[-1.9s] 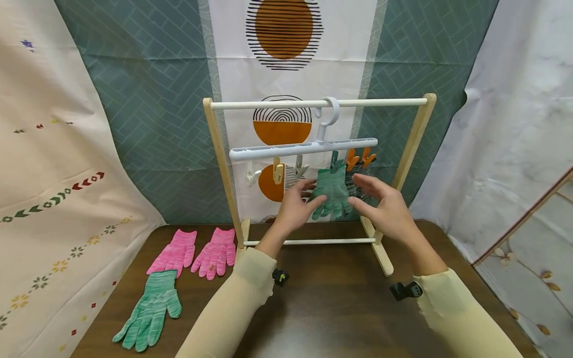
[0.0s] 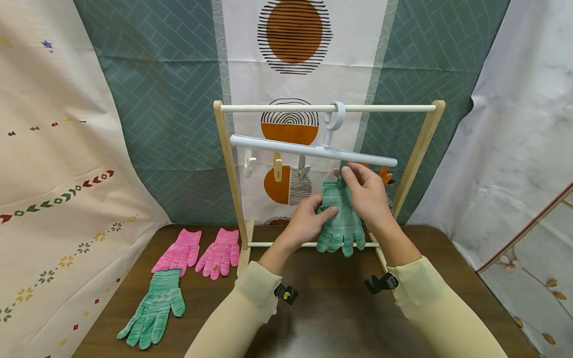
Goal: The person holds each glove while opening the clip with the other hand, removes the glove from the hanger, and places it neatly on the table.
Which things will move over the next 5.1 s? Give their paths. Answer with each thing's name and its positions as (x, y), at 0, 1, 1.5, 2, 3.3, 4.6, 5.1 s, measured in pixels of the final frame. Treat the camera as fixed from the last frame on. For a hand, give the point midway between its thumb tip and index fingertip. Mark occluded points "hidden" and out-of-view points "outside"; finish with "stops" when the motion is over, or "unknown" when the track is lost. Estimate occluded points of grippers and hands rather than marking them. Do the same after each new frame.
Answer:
green knit glove: (340, 219) (343, 211) (334, 216) (324, 224) (296, 228) (258, 244) (240, 262)
pale blue clip hanger: (321, 152) (336, 149) stops
left hand: (337, 206) (335, 196) (326, 205) (315, 213) (285, 219) (244, 236) (226, 254)
right hand: (341, 165) (348, 160) (353, 160) (353, 162) (356, 169) (351, 203) (349, 216)

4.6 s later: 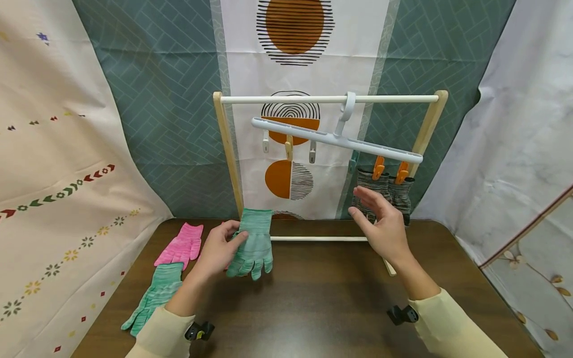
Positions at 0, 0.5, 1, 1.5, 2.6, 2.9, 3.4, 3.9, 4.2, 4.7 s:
green knit glove: (253, 243) (233, 259) (223, 276) (220, 284) (220, 289) stops
left hand: (244, 231) (226, 248) (215, 264) (208, 274) (206, 270) (214, 255) (242, 239) (276, 226) (295, 218) (326, 202)
right hand: (352, 199) (350, 212) (351, 221) (354, 229) (372, 226) (377, 222) (385, 216) (389, 210) (390, 205) (391, 198)

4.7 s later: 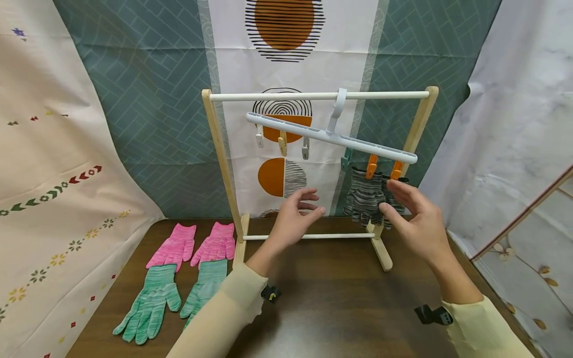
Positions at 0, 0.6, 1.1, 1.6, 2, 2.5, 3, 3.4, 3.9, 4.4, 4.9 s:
gray striped knit glove: (364, 196) (364, 196) (364, 201) (362, 211) (362, 213) (363, 212) (359, 213) (352, 220) (336, 226) (319, 233) (302, 242)
left hand: (319, 200) (347, 183) (357, 187) (361, 194) (364, 195) (359, 196) (356, 203) (346, 210) (330, 217) (312, 222) (297, 229)
right hand: (383, 194) (379, 186) (378, 180) (374, 169) (373, 163) (370, 162) (373, 161) (373, 161) (373, 161) (373, 165) (376, 172)

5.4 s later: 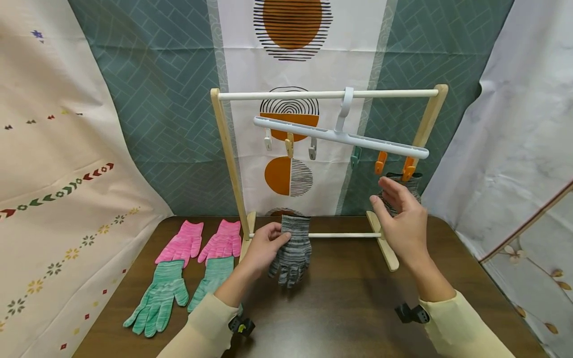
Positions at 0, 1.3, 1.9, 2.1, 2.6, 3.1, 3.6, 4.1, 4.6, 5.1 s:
gray striped knit glove: (294, 251) (271, 280) (270, 286) (266, 266) stops
left hand: (287, 234) (259, 262) (259, 268) (259, 267) (262, 253) (285, 232) (319, 217) (350, 206) (370, 191) (386, 185)
right hand: (375, 189) (363, 221) (370, 224) (374, 224) (384, 219) (402, 205) (414, 194) (421, 183) (417, 177) (412, 172)

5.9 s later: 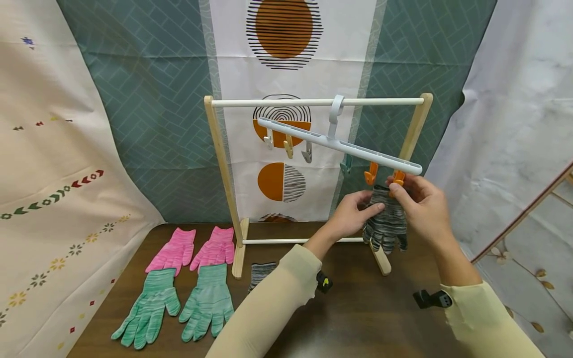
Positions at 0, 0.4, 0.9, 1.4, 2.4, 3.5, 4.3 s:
gray striped knit glove: (386, 219) (383, 220) (378, 222) (373, 225) (336, 247) (306, 286) (307, 295)
left hand: (382, 202) (378, 208) (375, 209) (369, 215) (332, 233) (295, 269) (297, 276)

